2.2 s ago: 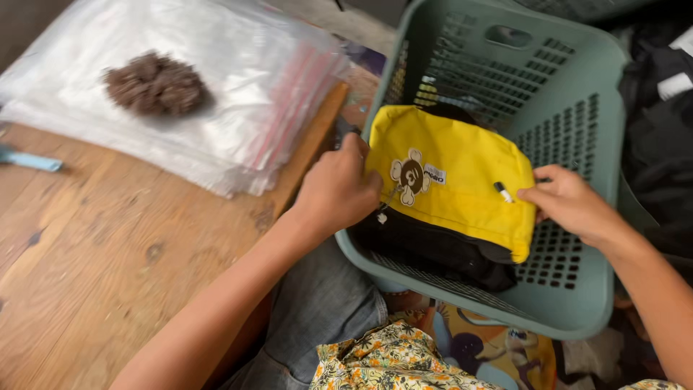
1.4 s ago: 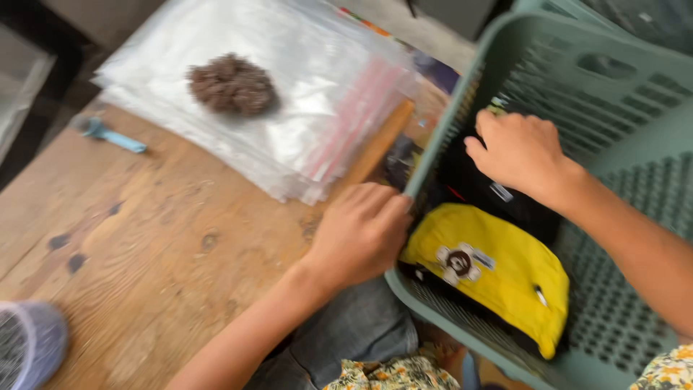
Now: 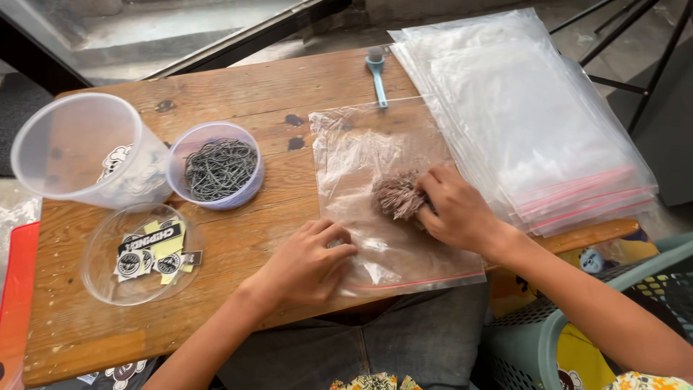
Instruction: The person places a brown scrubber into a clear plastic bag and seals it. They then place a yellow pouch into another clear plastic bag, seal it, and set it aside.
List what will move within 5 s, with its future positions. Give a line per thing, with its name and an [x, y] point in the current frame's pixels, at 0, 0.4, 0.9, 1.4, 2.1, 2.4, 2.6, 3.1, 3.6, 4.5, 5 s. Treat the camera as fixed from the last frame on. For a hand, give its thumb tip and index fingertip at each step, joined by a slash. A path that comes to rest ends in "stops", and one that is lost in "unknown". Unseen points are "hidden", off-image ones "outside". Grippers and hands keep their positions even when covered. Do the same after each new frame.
brown fluffy scrubber: [403, 196] [404, 203] [404, 203] [382, 191] [329, 297] [345, 223] [334, 245] [295, 95] [340, 230] [370, 109] [358, 149]
clear zip plastic bag: [390, 197] [379, 201] [361, 177] stops
small light-blue brush: [378, 76] [375, 72] [365, 58] stops
left hand: [344, 274]/[349, 265] [334, 201]/[335, 199] [324, 196]/[328, 185] [322, 194]/[330, 176] [316, 199]/[330, 177] [342, 276]/[322, 189] [344, 282]/[310, 192] [344, 277]/[314, 187] [340, 269]/[320, 191] [337, 269]/[328, 193] [339, 267]/[336, 201]
right hand: [423, 210]/[422, 198] [367, 105]/[390, 99] [381, 69]/[373, 63] [369, 206]/[373, 164] [336, 308]/[325, 293] [348, 240]/[341, 217] [332, 255]/[329, 242] [293, 107]/[295, 93] [340, 236]/[332, 218] [372, 127]/[378, 112] [357, 161]/[358, 147]

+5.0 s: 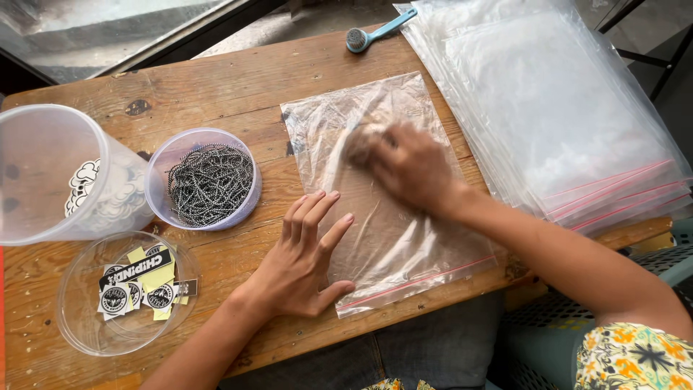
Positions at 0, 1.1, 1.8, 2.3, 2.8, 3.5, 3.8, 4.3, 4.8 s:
brown fluffy scrubber: [368, 146] [426, 180] [467, 213] [332, 276] [417, 269] [482, 265] [488, 309] [601, 167] [545, 185]
clear zip plastic bag: [381, 190] [381, 190] [381, 190] [381, 190] [381, 190] [381, 190] [387, 211] [421, 153] [405, 199]
left hand: [360, 293]/[356, 223] [359, 295]/[361, 234] [358, 293]/[363, 228] [322, 248]/[340, 210] [351, 296]/[361, 252] [357, 311]/[357, 282] [346, 308]/[340, 307] [248, 117]/[261, 130] [309, 179]/[273, 110]
right hand: [370, 164]/[371, 148] [427, 200]/[433, 185] [472, 239]/[476, 217] [342, 293]/[328, 278] [425, 287]/[420, 262] [494, 290]/[482, 250] [508, 334]/[487, 305] [614, 156]/[594, 113] [548, 158]/[493, 158]

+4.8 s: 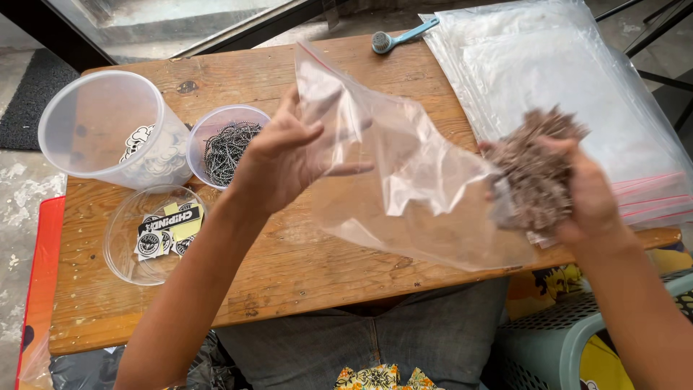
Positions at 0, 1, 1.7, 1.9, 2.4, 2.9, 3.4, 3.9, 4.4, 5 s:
brown fluffy scrubber: [536, 171] [414, 183] [345, 229] [340, 293] [333, 244] [308, 107] [345, 188] [356, 114] [359, 190] [414, 77]
clear zip plastic bag: [406, 173] [387, 175] stops
left hand: [323, 137]/[300, 88] [366, 201]/[365, 170] [348, 202]/[357, 170] [349, 201]/[359, 167] [339, 273]/[329, 184] [346, 268]/[335, 187] [342, 264]/[331, 209] [346, 264]/[342, 210] [345, 266]/[345, 207] [344, 265]/[346, 213]
right hand: [538, 145]/[491, 146] [419, 203]/[404, 175] [356, 242]/[339, 227] [355, 302]/[341, 288] [354, 261]/[345, 251] [327, 115]/[320, 108] [358, 200]/[344, 186] [369, 127]/[362, 118] [362, 206]/[356, 192] [439, 91]/[429, 81]

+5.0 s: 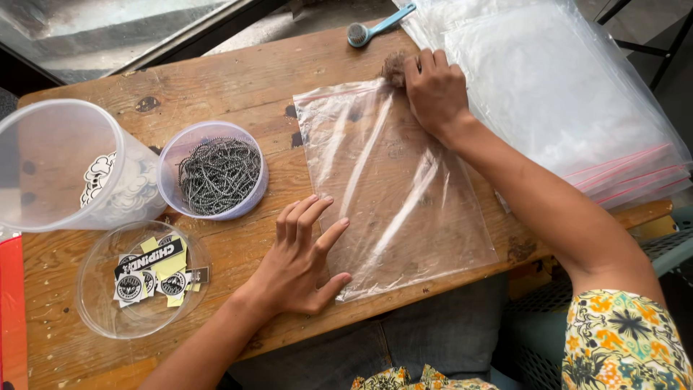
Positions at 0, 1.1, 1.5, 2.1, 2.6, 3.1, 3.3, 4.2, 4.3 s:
brown fluffy scrubber: [400, 69] [419, 247] [382, 249] [344, 234] [331, 66] [497, 82] stops
clear zip plastic bag: [390, 184] [390, 184] [390, 184] [390, 184] [390, 184] [423, 220] [363, 119] [380, 159] [383, 162]
left hand: [351, 283]/[347, 229] [353, 282]/[356, 227] [345, 272]/[352, 220] [344, 277]/[333, 211] [348, 279]/[356, 238] [320, 227]/[324, 230] [227, 125]/[252, 140] [402, 262]/[393, 264] [404, 260]/[394, 265]
right hand: [426, 82]/[415, 72] [433, 262]/[436, 253] [403, 259]/[397, 243] [353, 244]/[346, 231] [339, 82]/[341, 75] [486, 155]/[475, 118] [589, 213]/[475, 196] [454, 198]/[461, 186] [452, 206]/[468, 179]

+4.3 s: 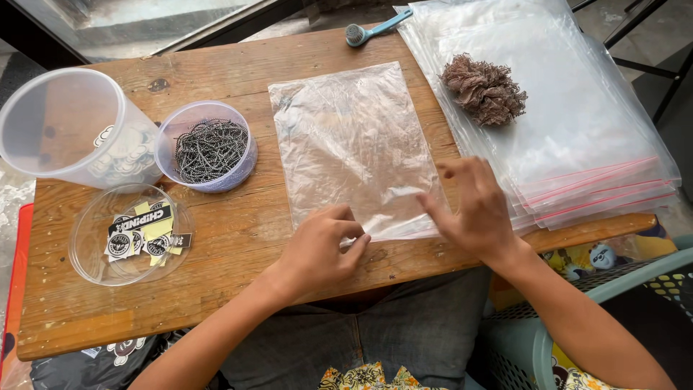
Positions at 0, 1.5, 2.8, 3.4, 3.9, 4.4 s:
yellow pouch with skull tag: [568, 358] [568, 358] [568, 358] [568, 358] [568, 358] outside
left hand: [368, 246]/[360, 252] [366, 267]/[367, 260] [354, 247]/[357, 238] [300, 252]/[298, 239] [377, 267]/[360, 238] [569, 379]/[561, 360]
right hand: [419, 200]/[435, 174] [403, 253]/[402, 251] [409, 230]/[410, 231] [448, 220]/[453, 220] [550, 297]/[557, 274] outside

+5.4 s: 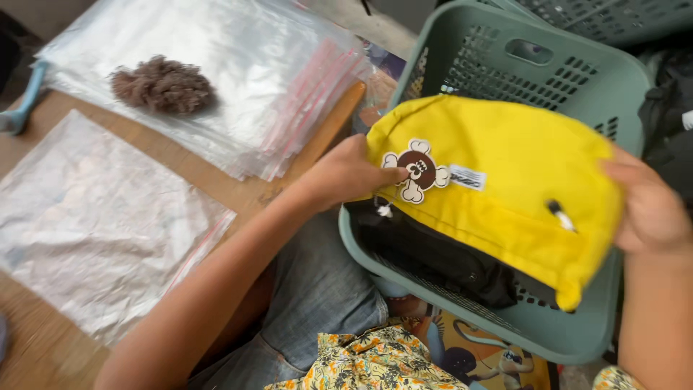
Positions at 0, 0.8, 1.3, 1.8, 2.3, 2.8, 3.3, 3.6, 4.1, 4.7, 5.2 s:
yellow pouch with skull tag: [493, 190] [278, 290] [323, 258] [350, 239] [338, 225] [294, 235] [177, 209] [126, 233] [103, 237] [28, 276] outside
clear zip plastic bag: [97, 222] [97, 222] [103, 224] [100, 225] [80, 234] [95, 243] [178, 215] [176, 213] [169, 213] [125, 232] [110, 234]
left hand: [409, 179]/[378, 170] [157, 314]/[149, 311] [159, 325]/[143, 316] [130, 299]/[133, 300] [146, 296]/[141, 294] [182, 253]/[179, 204] [231, 280]/[214, 213] [219, 271]/[195, 220] [160, 352]/[103, 325] [138, 360]/[110, 357] [158, 332]/[100, 313]
right hand: [612, 170]/[592, 151] [470, 86]/[444, 90] unknown

